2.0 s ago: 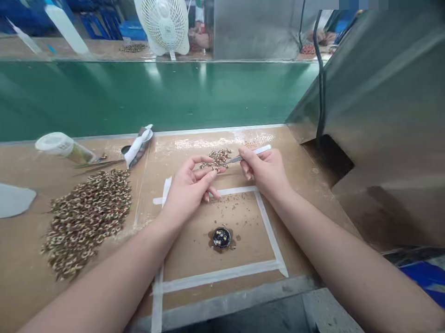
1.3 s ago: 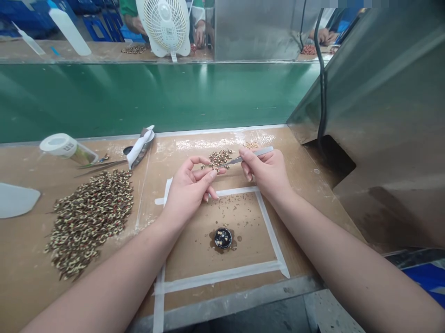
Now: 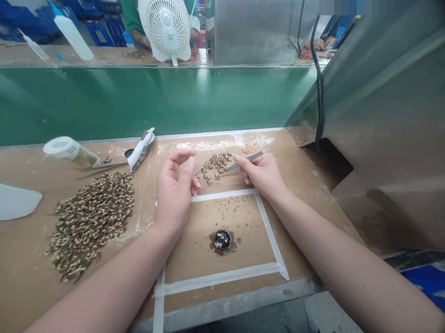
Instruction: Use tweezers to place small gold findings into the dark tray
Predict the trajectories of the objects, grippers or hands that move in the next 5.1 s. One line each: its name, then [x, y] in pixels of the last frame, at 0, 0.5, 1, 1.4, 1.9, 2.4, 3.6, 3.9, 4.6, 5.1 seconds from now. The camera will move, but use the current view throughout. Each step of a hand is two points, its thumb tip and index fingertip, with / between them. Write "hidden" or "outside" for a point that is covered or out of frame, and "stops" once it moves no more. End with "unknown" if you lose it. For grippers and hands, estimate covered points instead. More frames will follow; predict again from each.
metal tweezers: [243, 162] [250, 155] [265, 143] [289, 136] [271, 143] [266, 146] [251, 159] [250, 159] [245, 161] [246, 161]
small gold ring finding: hidden hidden hidden hidden [188, 162] [197, 157] [215, 169] stops
left hand: [195, 157]/[192, 154] [112, 126]/[111, 124] [127, 178]/[126, 177] [129, 177]/[123, 178] [193, 161]/[185, 156] [202, 159]/[196, 155] [215, 167]/[218, 177] [219, 170]/[218, 184] stops
right hand: [234, 155]/[248, 179] [238, 149]/[249, 174] [259, 134]/[251, 144] [286, 120]/[270, 140] [267, 134]/[265, 150] [260, 139]/[260, 153] [248, 154]/[238, 162] [250, 150]/[237, 161] [247, 153]/[234, 162] [246, 152]/[235, 164]

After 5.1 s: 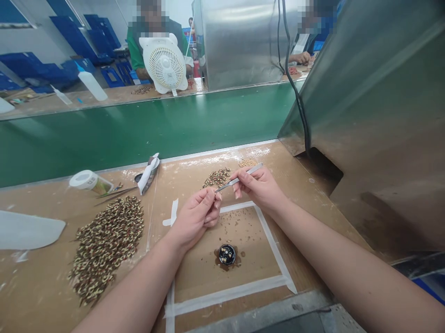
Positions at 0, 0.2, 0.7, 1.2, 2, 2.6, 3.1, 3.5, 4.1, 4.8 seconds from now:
metal tweezers: [239, 179] [240, 177] [235, 221] [233, 225] [233, 225] [243, 175] [243, 174] [243, 174] [244, 175] [247, 174]
small gold ring finding: [215, 191] [216, 190] [225, 248] [225, 250] [225, 249] [220, 187] [220, 188] [219, 188] [218, 191] [222, 185]
left hand: [216, 188]/[219, 203] [216, 187]/[221, 200] [218, 191]/[222, 181] [218, 192]/[217, 184] [216, 190]/[216, 185] [218, 190]/[217, 182] [220, 190]/[216, 180] [219, 190]/[215, 181] [218, 191]/[204, 193] [218, 190]/[203, 187]
right hand: [238, 171]/[231, 182] [238, 171]/[230, 180] [228, 230]/[232, 240] [227, 238]/[233, 244] [227, 239]/[233, 244] [240, 168]/[236, 177] [237, 168]/[233, 177] [236, 169]/[232, 178] [234, 171]/[231, 180] [238, 168]/[234, 176]

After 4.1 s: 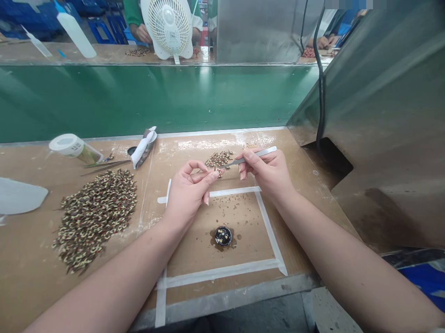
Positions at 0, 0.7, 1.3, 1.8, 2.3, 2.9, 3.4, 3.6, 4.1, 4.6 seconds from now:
metal tweezers: [252, 156] [256, 155] [268, 141] [283, 133] [286, 134] [293, 132] [269, 136] [271, 138] [290, 131] [267, 139]
small gold ring finding: hidden hidden hidden hidden hidden hidden hidden hidden [147, 163] [207, 163]
left hand: [221, 171]/[204, 173] [220, 170]/[204, 166] [233, 191]/[230, 185] [222, 183]/[224, 184] [121, 159]/[116, 161] [131, 185]/[124, 187] [128, 184]/[122, 188] [128, 182]/[121, 186] [148, 166]/[146, 170] [212, 161]/[209, 164]
right hand: [242, 150]/[236, 161] [247, 147]/[239, 156] [271, 127]/[257, 139] [282, 121]/[274, 126] [279, 123]/[275, 125] [287, 118]/[272, 129] [261, 133]/[258, 140] [270, 128]/[263, 139] [288, 120]/[279, 140] [259, 137]/[267, 153]

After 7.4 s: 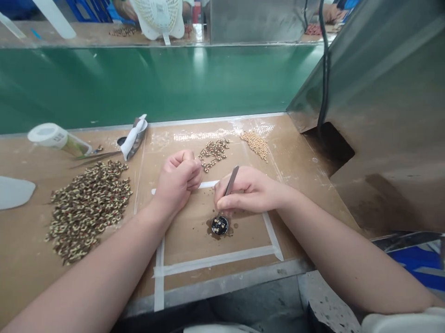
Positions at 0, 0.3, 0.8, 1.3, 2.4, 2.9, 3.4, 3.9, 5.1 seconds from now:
metal tweezers: [228, 191] [222, 201] [221, 204] [221, 203] [249, 138] [247, 140] stops
small gold ring finding: [218, 217] [212, 224] [211, 225] [213, 225] [221, 157] [220, 157] [219, 158] [218, 159] [218, 163]
left hand: [206, 161]/[181, 173] [210, 162]/[197, 157] [217, 157]/[213, 158] [218, 157]/[213, 159] [220, 159]/[215, 152] [220, 160]/[215, 151] [219, 159]/[214, 151] [220, 161]/[214, 152] [221, 164]/[214, 157]
right hand: [216, 208]/[227, 215] [212, 220]/[220, 223] [212, 221]/[219, 224] [211, 222]/[221, 224] [242, 129]/[233, 144] [237, 130]/[229, 147] [239, 132]/[229, 147] [238, 133]/[233, 147] [236, 134]/[232, 152]

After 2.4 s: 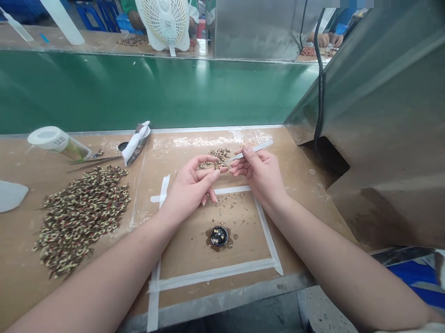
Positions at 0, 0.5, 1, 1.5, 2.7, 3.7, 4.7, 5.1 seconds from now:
metal tweezers: [251, 150] [250, 152] [249, 152] [250, 152] [248, 153] [259, 145] [248, 146] [261, 140]
left hand: [222, 169]/[217, 162] [222, 170]/[217, 161] [221, 169]/[216, 160] [222, 171]/[217, 162] [223, 174]/[216, 166] [222, 174]/[214, 160] [150, 141]/[166, 152] [104, 168]/[102, 171]
right hand: [245, 141]/[235, 155] [241, 142]/[231, 157] [242, 144]/[231, 157] [242, 145]/[235, 157] [239, 146]/[235, 162] [251, 136]/[245, 150] [238, 140]/[237, 152] [258, 133]/[244, 141]

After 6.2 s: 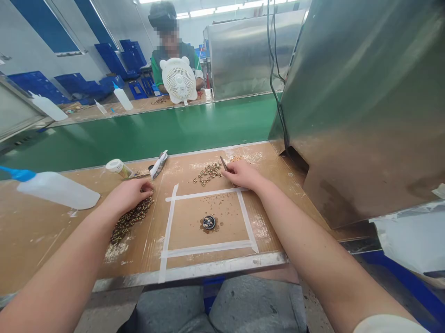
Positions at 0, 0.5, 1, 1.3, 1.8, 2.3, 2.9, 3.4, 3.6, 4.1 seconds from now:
metal tweezers: [225, 167] [232, 156] [224, 160] [221, 163] [225, 166] [228, 168] [228, 165] [225, 163] [225, 163] [217, 181]
small gold ring finding: hidden [164, 179] [209, 176] [207, 176] [206, 173] [207, 173] [207, 173] [206, 171] [206, 172] [202, 199]
left hand: [153, 193]/[151, 191] [165, 181]/[163, 181] [208, 177]/[209, 183] [208, 174]/[208, 183] [206, 171]/[205, 180] [206, 172]/[207, 180] [206, 173]/[208, 180] [206, 173]/[208, 180] [206, 173]/[208, 182] [203, 172]/[207, 166]
right hand: [222, 172]/[234, 176] [224, 153]/[224, 162] [217, 160]/[215, 167] [213, 163]/[213, 169] [207, 173]/[208, 170] [208, 172]/[208, 172] [206, 171]/[209, 171] [206, 168]/[210, 171] [205, 171]/[210, 171] [204, 197]/[207, 197]

